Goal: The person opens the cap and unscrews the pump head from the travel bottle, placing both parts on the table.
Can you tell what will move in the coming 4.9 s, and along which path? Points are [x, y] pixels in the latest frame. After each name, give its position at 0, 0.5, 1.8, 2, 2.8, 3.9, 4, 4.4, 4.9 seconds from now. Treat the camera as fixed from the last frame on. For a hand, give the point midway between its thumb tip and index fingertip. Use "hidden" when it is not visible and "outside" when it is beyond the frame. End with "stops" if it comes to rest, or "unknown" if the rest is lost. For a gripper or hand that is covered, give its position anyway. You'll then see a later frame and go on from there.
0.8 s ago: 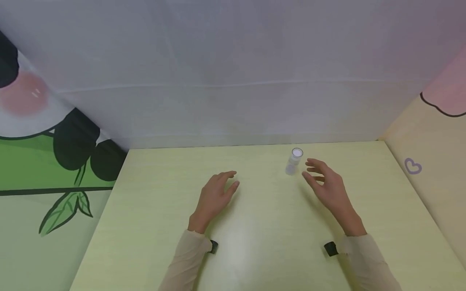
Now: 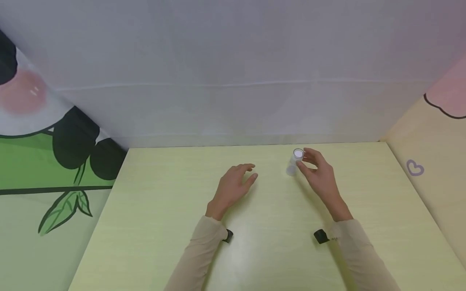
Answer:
clear travel bottle with white base: [293, 167] [292, 168] [275, 174] [275, 176] [271, 182] [264, 199] [265, 199] [266, 206] [274, 213]
white pump head: [298, 156] [297, 157] [289, 163] [289, 164] [290, 173] [287, 191] [286, 189] [287, 186] [291, 193]
clear plastic cap: [299, 154] [298, 155] [291, 161] [291, 162] [293, 172] [291, 190] [290, 187] [290, 184] [294, 189]
left hand: [249, 171] [259, 170] [272, 172] [272, 174] [270, 181] [263, 197] [263, 198] [268, 202] [274, 210]
right hand: [293, 156] [291, 155] [285, 162] [286, 163] [281, 174] [277, 191] [278, 188] [283, 183] [288, 186]

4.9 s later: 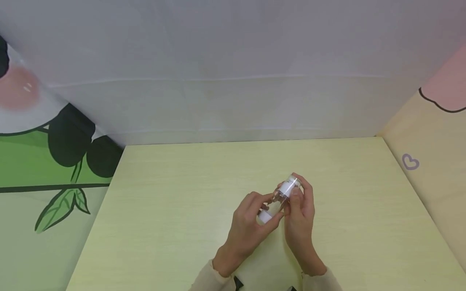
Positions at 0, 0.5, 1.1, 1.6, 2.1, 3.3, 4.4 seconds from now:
clear travel bottle with white base: [272, 208] [273, 211] [272, 213] [268, 212] [259, 217] [244, 220] [239, 219]
white pump head: [288, 188] [291, 193] [289, 194] [283, 196] [274, 201] [259, 204] [254, 203]
clear plastic cap: [291, 184] [296, 185] [296, 185] [292, 187] [286, 193] [278, 194] [273, 193]
left hand: [271, 205] [274, 210] [271, 211] [267, 210] [259, 213] [244, 217] [240, 216]
right hand: [285, 182] [290, 181] [290, 182] [284, 185] [276, 192] [273, 191] [264, 190]

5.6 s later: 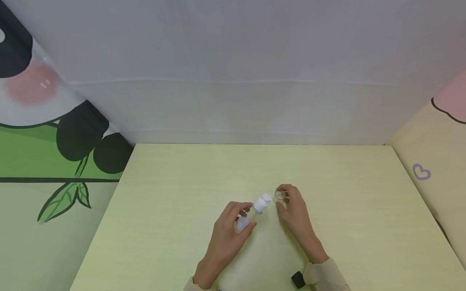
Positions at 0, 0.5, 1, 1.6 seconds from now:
clear travel bottle with white base: [248, 217] [235, 229] [231, 229] [237, 235]
white pump head: [262, 203] [250, 214] [242, 212] [247, 217]
clear plastic cap: [280, 197] [270, 208] [265, 209] [265, 209]
left hand: [248, 214] [236, 226] [231, 225] [236, 229]
right hand: [271, 197] [263, 206] [258, 208] [247, 217]

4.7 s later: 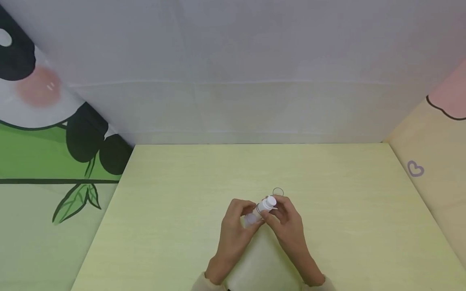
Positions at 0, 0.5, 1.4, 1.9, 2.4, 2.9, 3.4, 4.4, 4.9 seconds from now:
clear travel bottle with white base: [253, 217] [262, 206] [265, 206] [264, 213] [259, 214] [257, 215] [257, 217] [262, 218] [262, 218]
white pump head: [267, 205] [273, 194] [273, 193] [273, 199] [267, 200] [266, 202] [263, 204] [268, 205] [267, 204]
left hand: [253, 213] [262, 205] [265, 206] [265, 211] [259, 213] [257, 211] [256, 215] [261, 217] [262, 215]
right hand: [258, 206] [265, 196] [265, 193] [263, 200] [256, 202] [256, 202] [255, 205] [259, 206] [260, 204]

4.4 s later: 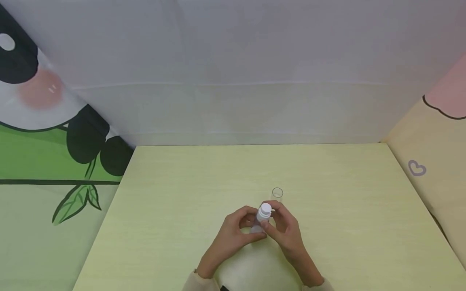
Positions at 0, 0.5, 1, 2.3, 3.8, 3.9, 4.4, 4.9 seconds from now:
clear travel bottle with white base: [258, 226] [258, 226] [258, 227] [265, 217] [260, 226] [261, 224] [266, 215] [265, 215]
white pump head: [264, 213] [264, 211] [263, 212] [269, 202] [266, 210] [267, 208] [272, 200] [271, 200]
left hand: [258, 224] [259, 223] [257, 226] [264, 215] [260, 224] [261, 222] [266, 213] [265, 214]
right hand: [256, 213] [257, 212] [256, 213] [263, 205] [259, 212] [260, 209] [265, 203] [265, 202]

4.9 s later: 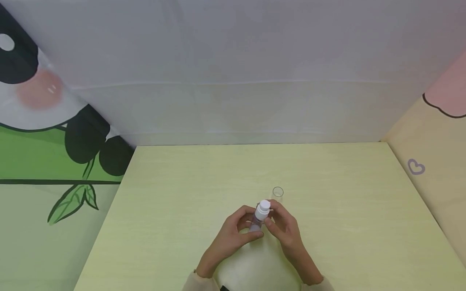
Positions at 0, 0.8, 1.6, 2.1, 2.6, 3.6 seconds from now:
clear travel bottle with white base: [256, 225] [239, 228] [216, 228] [213, 227] [212, 226] [208, 223]
white pump head: [263, 209] [257, 210] [238, 205] [238, 205] [238, 207] [235, 215]
left hand: [256, 223] [237, 228] [214, 227] [212, 226] [211, 226] [207, 223]
right hand: [256, 211] [251, 211] [233, 206] [235, 205] [235, 206] [235, 214]

